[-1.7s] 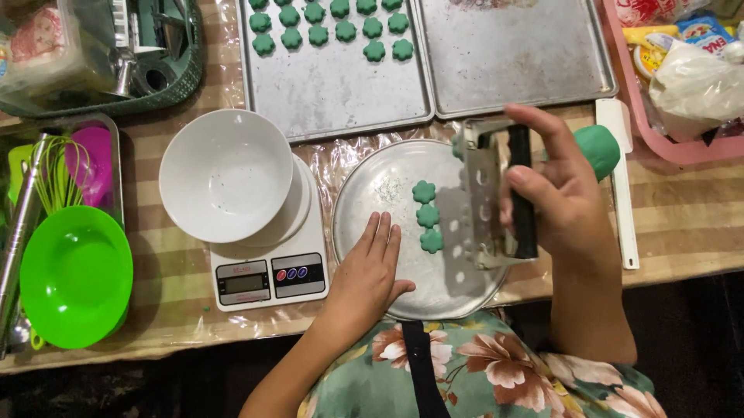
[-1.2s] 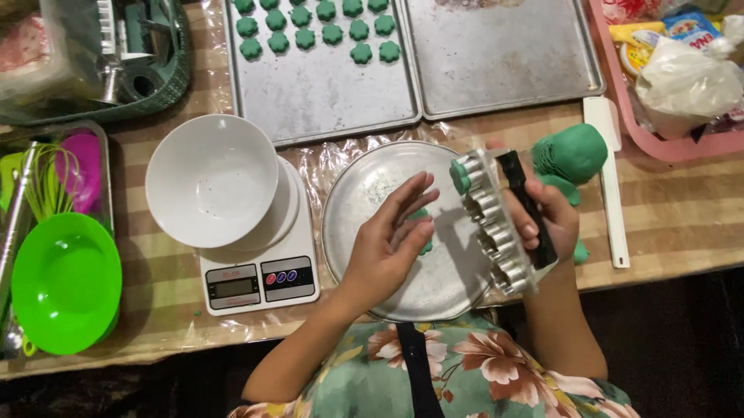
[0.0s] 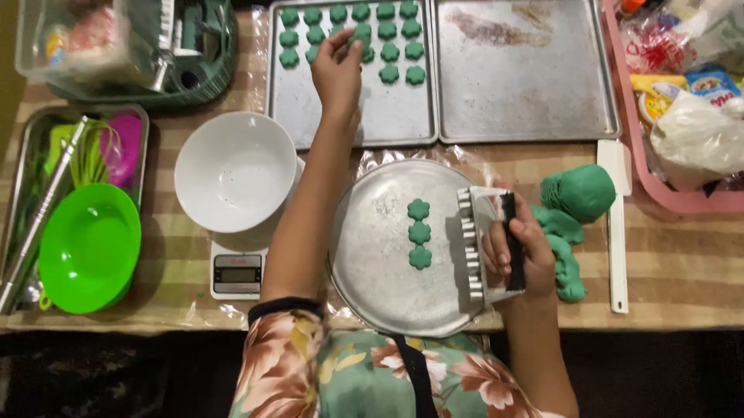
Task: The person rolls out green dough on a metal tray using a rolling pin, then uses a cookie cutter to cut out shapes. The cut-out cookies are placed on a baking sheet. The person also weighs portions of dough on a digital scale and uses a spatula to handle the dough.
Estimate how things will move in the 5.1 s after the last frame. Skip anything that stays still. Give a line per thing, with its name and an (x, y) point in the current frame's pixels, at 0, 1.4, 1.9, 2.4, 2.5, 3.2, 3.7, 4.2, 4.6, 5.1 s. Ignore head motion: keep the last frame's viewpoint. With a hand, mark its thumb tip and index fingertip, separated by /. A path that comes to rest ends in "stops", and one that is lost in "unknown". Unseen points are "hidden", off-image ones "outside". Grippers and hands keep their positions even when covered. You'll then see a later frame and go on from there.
metal cookie cutter with black handle: (491, 246) (646, 235) (699, 258) (680, 253) (679, 252) (666, 238) stops
green flower-shaped cookie: (360, 37) (367, 70) stops
green flower-shaped cookie: (418, 209) (418, 209) (427, 210) (425, 213) (425, 214) (364, 73) (340, 76) stops
left hand: (357, 44)/(352, 32) (426, 178)/(432, 191) (402, 218)/(415, 217) (400, 216)/(413, 220) (403, 214)/(414, 219) (367, 85)/(383, 68) (329, 69)/(341, 69) (357, 76)/(364, 66) (424, 237)/(432, 229) (426, 240)/(433, 232)
right hand: (513, 225)/(497, 184) (613, 263)/(651, 221) (668, 284)/(712, 242) (659, 263)/(669, 241) (665, 264)/(670, 242) (594, 246)/(580, 239) (553, 249)/(537, 241) (501, 252)/(492, 239) (474, 251)/(461, 239) (473, 247)/(459, 242)

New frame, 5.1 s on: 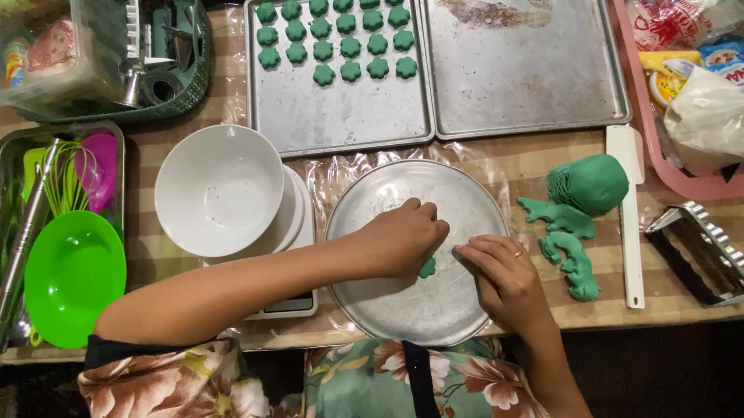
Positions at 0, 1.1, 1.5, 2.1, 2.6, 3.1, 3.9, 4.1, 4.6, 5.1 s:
green flower-shaped cookie: (428, 247) (292, 80) (298, 78) stops
green flower-shaped cookie: (427, 267) (427, 267) (427, 267) hidden hidden hidden (271, 81) stops
green dough scraps: (564, 242) (564, 242) (564, 242) (564, 242) (564, 242) (564, 242) (564, 242) (564, 242) (564, 242) (576, 227)
left hand: (421, 250)/(427, 240) (294, 77)/(292, 72) (291, 75)/(299, 71) (422, 263)/(431, 259) (426, 278)/(426, 273) (406, 294)/(416, 295) (269, 76)/(269, 75) (267, 80)/(267, 76) (313, 158)/(325, 126) (332, 409)/(349, 377)
right hand: (471, 257)/(456, 253) (468, 258)/(455, 251) (469, 259)/(455, 250) (467, 254)/(456, 251) (467, 257)/(454, 250) (466, 256)/(453, 248) (468, 256)/(454, 248) (468, 257)/(455, 249) (559, 251)/(551, 229) (522, 252)/(532, 209)

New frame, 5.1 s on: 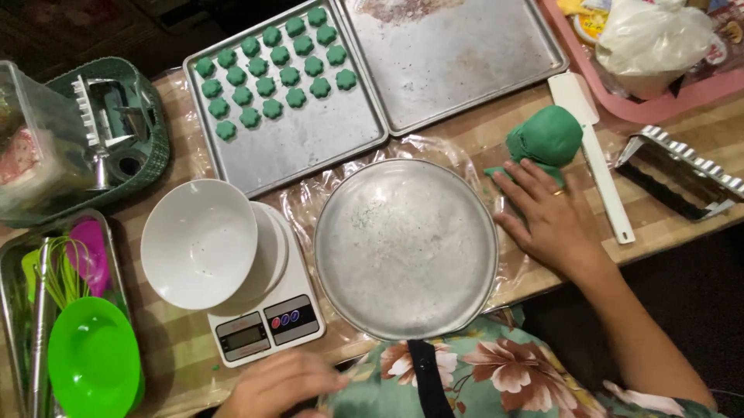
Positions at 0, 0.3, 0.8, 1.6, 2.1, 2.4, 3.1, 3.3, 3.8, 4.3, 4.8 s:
green dough scraps: (529, 180) (506, 199) (519, 186) (320, 272) (394, 285) (400, 290) (426, 283) (419, 275) (215, 232) (220, 251) (220, 251)
left hand: (332, 416)/(346, 383) (383, 398)/(402, 375) (307, 338)/(316, 329) (304, 332)/(279, 313) (340, 353)/(320, 315) (411, 346)/(399, 287) (423, 335)/(392, 276) (419, 298)/(406, 260) (204, 258)/(163, 244) (118, 319)/(149, 320) (469, 269)/(460, 263)
right hand: (498, 217)/(495, 175) (501, 202)/(513, 191) (535, 147)/(528, 150) (332, 246)/(368, 263) (403, 263)/(421, 277) (420, 293)/(426, 295) (443, 253)/(446, 249) (415, 276)/(398, 248) (517, 211)/(510, 209) (615, 181)/(607, 189) (596, 194)/(604, 174)

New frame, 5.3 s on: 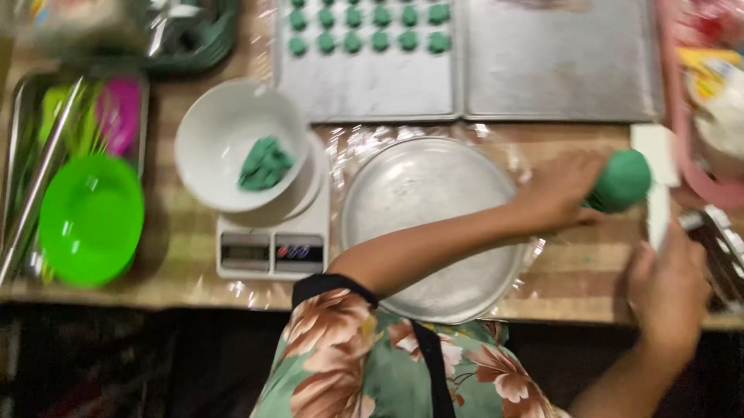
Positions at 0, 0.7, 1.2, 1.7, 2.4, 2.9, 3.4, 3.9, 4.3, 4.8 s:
white spatula: (658, 207) (662, 218) outside outside (715, 196) (708, 200) (671, 206) (649, 211) (637, 246) (585, 264)
thick green dough slice: hidden hidden hidden hidden hidden hidden hidden hidden (573, 196) (526, 167)
left hand: (609, 223)/(612, 152) (591, 210)/(605, 155) (589, 199)/(601, 155) (594, 192)/(600, 169) (593, 198)/(597, 167) (588, 205)/(594, 165) (576, 204)/(578, 168) (576, 208)/(572, 171) (569, 215)/(568, 179) (517, 194)/(515, 156)
right hand: (646, 250)/(669, 222) (648, 254)/(657, 230) (653, 266)/(666, 233) (646, 241)/(649, 223) (611, 226)/(615, 226) (605, 226)/(616, 226) (594, 224)/(605, 228) (592, 236)/(604, 236) (588, 274)/(596, 271) (594, 263)/(603, 269)

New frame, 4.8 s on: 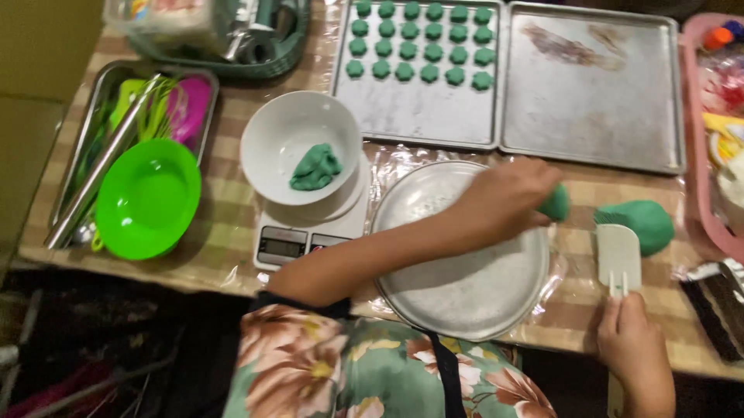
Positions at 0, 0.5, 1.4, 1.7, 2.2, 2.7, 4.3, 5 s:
white spatula: (620, 288) (627, 286) (623, 288) (656, 265) (653, 266) (632, 261) (524, 282) (582, 283)
thick green dough slice: (555, 203) (286, 142) stops
left hand: (546, 226)/(549, 190) (253, 132)/(251, 134) (92, 273)/(106, 257) (318, 273)/(327, 263) (420, 286)/(427, 280) (431, 290)/(438, 284) (331, 173)/(295, 123) (146, 244)/(194, 239)
right hand: (611, 304)/(619, 312) (619, 300)/(630, 312) (620, 309)/(627, 319) (650, 283)/(657, 286) (648, 263)/(655, 281) (625, 257)/(636, 278) (515, 290)/(505, 290) (579, 281)/(557, 281)

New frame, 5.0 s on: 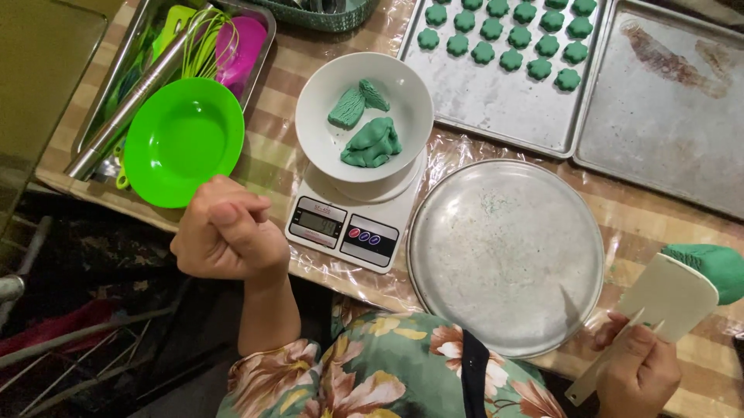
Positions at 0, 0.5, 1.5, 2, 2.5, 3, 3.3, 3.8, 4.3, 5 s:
white spatula: (645, 325) (706, 371) (726, 323) (700, 310) (665, 321) (719, 313) (701, 304) (714, 336) (711, 353) (711, 353)
left hand: (218, 207)/(260, 206) (205, 257)/(239, 246) unknown
right hand: (644, 324)/(612, 317) (718, 364)/(682, 334) (722, 306)/(739, 328) (685, 296)/(700, 315) (673, 322)/(679, 329) (712, 304)/(734, 316) (687, 296)/(704, 316) (702, 323)/(734, 326) (618, 301)/(640, 271) (623, 341)/(616, 313)

